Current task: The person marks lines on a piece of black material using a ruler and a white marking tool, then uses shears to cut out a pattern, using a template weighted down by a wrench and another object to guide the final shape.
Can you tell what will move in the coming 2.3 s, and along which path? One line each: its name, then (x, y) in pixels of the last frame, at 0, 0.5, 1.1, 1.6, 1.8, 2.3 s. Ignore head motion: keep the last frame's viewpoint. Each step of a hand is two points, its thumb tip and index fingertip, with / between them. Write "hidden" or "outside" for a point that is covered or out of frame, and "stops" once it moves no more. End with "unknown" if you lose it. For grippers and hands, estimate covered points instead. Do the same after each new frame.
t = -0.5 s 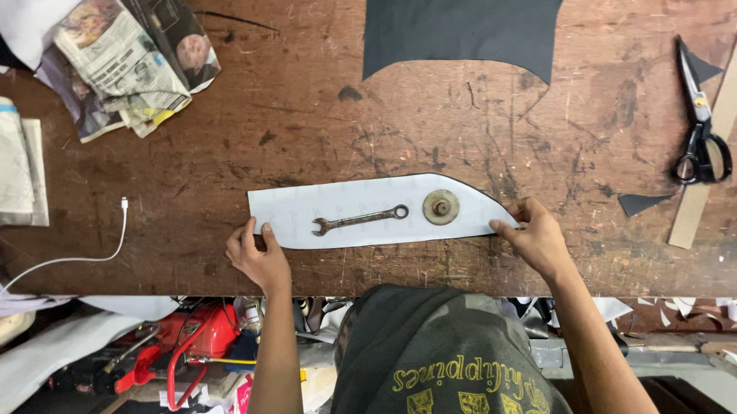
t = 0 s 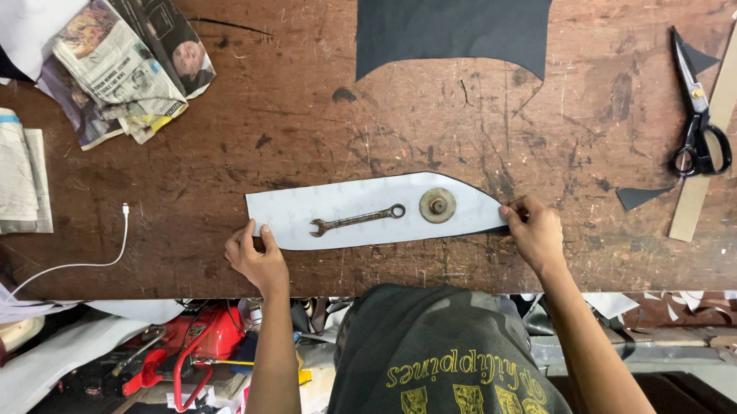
left hand: (266, 231)/(254, 224) (342, 244)/(315, 213) (343, 242)/(317, 212) (345, 242)/(318, 213) (344, 245)/(317, 214) (290, 251)/(268, 228)
right hand: (505, 211)/(513, 213) (454, 223)/(456, 196) (470, 203)/(475, 197) (469, 201)/(476, 198) (472, 205)/(479, 195) (494, 211)/(505, 201)

